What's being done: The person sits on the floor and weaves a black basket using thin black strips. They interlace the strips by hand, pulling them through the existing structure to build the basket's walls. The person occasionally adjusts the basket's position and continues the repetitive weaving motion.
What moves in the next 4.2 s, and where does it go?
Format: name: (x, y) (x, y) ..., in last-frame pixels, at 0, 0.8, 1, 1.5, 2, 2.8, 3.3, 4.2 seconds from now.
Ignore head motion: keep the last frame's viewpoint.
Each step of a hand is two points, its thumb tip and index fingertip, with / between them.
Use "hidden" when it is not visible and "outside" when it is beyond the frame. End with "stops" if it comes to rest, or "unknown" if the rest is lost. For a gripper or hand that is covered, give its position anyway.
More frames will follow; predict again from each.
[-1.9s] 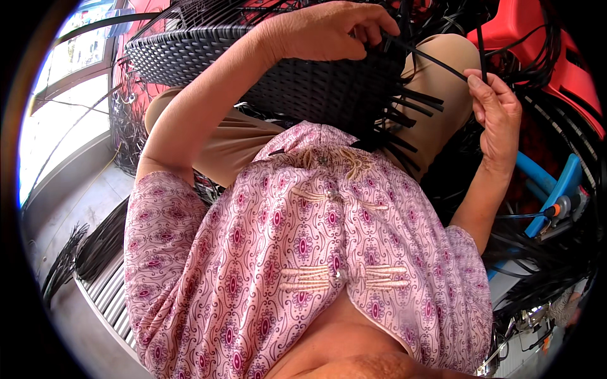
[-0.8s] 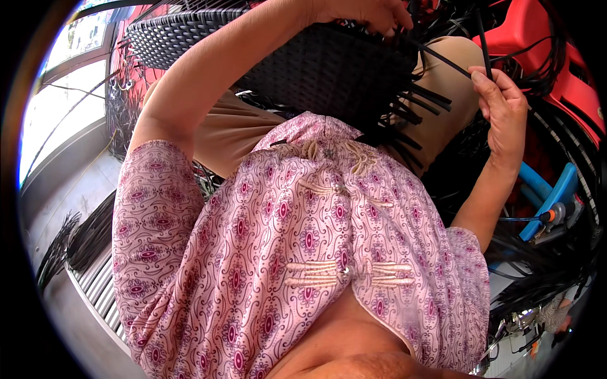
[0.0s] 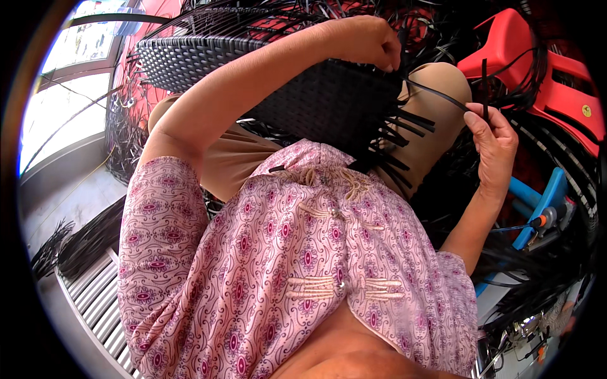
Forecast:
black woven basket: (302, 87) (298, 88) (295, 85) (289, 82) stops
thin black weaving strip: (446, 97) (438, 100) (434, 105) (432, 98) (428, 100) (427, 99) (430, 96) (440, 103)
left hand: (389, 70)/(393, 65) (381, 63)/(391, 61) (372, 57)/(383, 54) (349, 53)/(361, 49) (342, 46)/(353, 43) (312, 38)/(320, 34) (304, 38)/(305, 37) (279, 34)/(286, 31)
right hand: (470, 111)/(470, 103) (456, 117)/(455, 112) (457, 122)/(454, 120) (452, 111)/(449, 109) (448, 113)/(443, 113) (444, 109)/(440, 112) (449, 107)/(445, 109) (468, 120)/(460, 122)

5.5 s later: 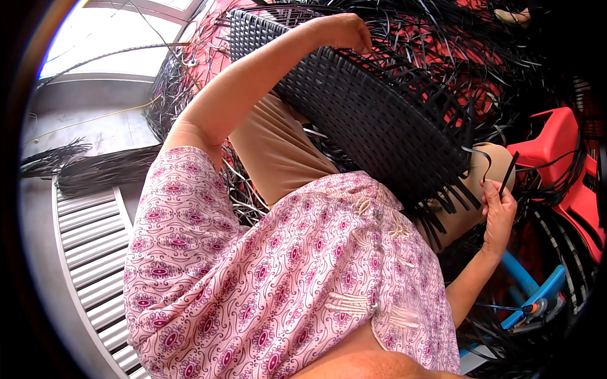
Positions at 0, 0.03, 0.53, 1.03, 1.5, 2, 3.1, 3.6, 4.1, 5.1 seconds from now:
black woven basket: (362, 106) (362, 106) (366, 104) (363, 105) (364, 103) (354, 119) (359, 109) (362, 107) (362, 109) (362, 104)
thin black weaving strip: (488, 163) (488, 163) (481, 179) (480, 179) (478, 176) hidden (485, 180) (474, 176) (477, 179) (476, 182)
left hand: (362, 54)/(365, 49) (362, 53)/(367, 49) (349, 49)/(356, 47) (349, 57)/(352, 57) (343, 50)/(350, 49) (299, 43)/(305, 44) (324, 46)/(331, 44) (321, 44)/(325, 38) (297, 41)/(300, 40) (308, 44)/(297, 37)
right hand: (490, 180)/(484, 182) (491, 180)/(484, 181) (495, 191)/(488, 194) (495, 190)/(488, 198) (490, 185)/(483, 192) (474, 183)/(464, 189) (493, 196)/(485, 201) (487, 185)/(480, 193) (493, 189)/(483, 196) (489, 193)/(481, 201)

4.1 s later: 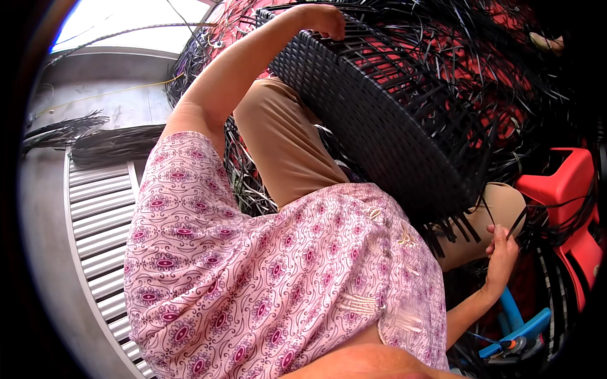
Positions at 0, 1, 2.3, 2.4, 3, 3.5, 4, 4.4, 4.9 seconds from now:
black woven basket: (389, 117) (390, 113) (389, 107) (390, 107) (388, 105) (390, 103) (391, 102) (383, 105) (386, 105)
left hand: (333, 38)/(335, 37) (343, 43)/(333, 35) (314, 25)/(306, 22) (309, 23)/(301, 19) (317, 25)/(310, 21) (300, 19)/(298, 18) (303, 20)/(298, 11) (291, 10)/(288, 8) (292, 10)/(287, 5)

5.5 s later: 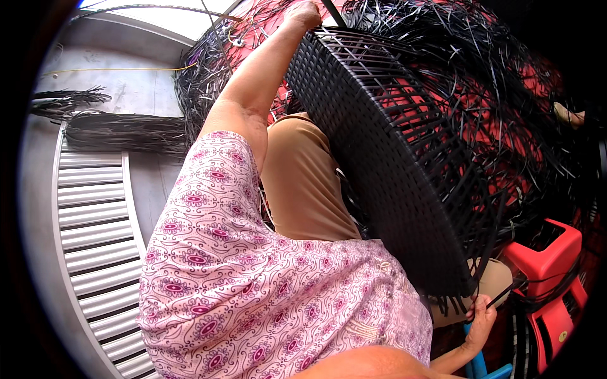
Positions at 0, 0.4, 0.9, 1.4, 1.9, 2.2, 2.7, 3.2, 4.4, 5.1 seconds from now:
black woven basket: (400, 156) (398, 156) (397, 156) (399, 158) (401, 157) (400, 157) (401, 158) (397, 156) (406, 161) (409, 197)
thin black weaving strip: (476, 289) (476, 286) (476, 287) (476, 286) (475, 288) (474, 285) (476, 285) (476, 284) (471, 304) (464, 300)
left hand: (317, 21)/(315, 18) (317, 25)/(315, 23) (319, 19)/(316, 18) (325, 23)/(324, 23) (327, 15)/(325, 18) (328, 14)/(328, 16) (329, 19)/(323, 18) (325, 22)/(313, 23) (263, 11)/(264, 12) (400, 151)/(414, 139)
right hand: (481, 296)/(474, 302) (481, 294)/(473, 300) (480, 294)/(473, 300) (481, 295)/(474, 301) (480, 295)/(473, 300) (481, 292)/(474, 298) (479, 294)/(476, 291) (481, 292)/(476, 292) (475, 314)/(479, 309) (466, 310)/(470, 299)

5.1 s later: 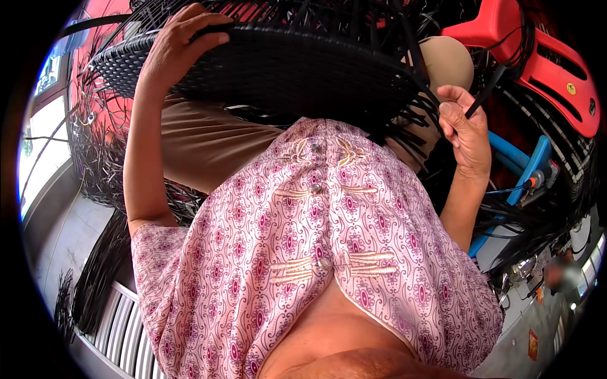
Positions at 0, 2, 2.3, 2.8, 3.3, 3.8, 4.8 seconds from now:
black woven basket: (270, 62) (294, 70) (289, 68) (287, 68) (279, 70) (282, 68) (273, 69)
left hand: (218, 41)/(222, 20) (402, 52)/(405, 47) (399, 43)/(404, 40) (397, 49)/(400, 41) (376, 43)/(372, 37) (365, 35)/(375, 32) (304, 22)/(308, 18)
right hand: (441, 102)/(436, 90) (432, 74)/(430, 70) (444, 73)/(444, 69) (430, 71)/(427, 68) (438, 72)/(435, 70) (424, 66)/(421, 65) (430, 70)/(428, 68)

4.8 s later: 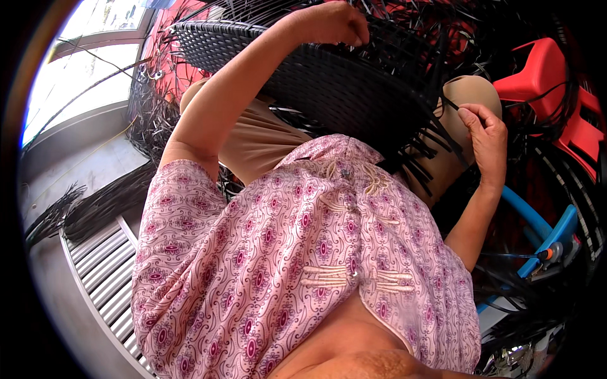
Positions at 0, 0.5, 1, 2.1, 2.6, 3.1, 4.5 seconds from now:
black woven basket: (322, 78) (321, 74) (321, 75) (317, 70) (318, 70) (319, 69) (312, 59)
thin black weaving strip: (451, 103) (444, 98) (447, 98) (452, 103) (445, 99) (453, 102) (437, 97)
left hand: (356, 44)/(361, 42) (339, 37)/(348, 36) (326, 33)/(332, 31) (300, 28)/(309, 26) (294, 23)/(304, 20) (282, 24)/(288, 21) (294, 28)/(284, 30)
right hand: (461, 109)/(461, 108) (451, 97)/(450, 97) (456, 101)/(456, 104) (464, 105)/(463, 107) (451, 95)/(450, 98) (464, 106)/(462, 109) (443, 101)/(446, 103)

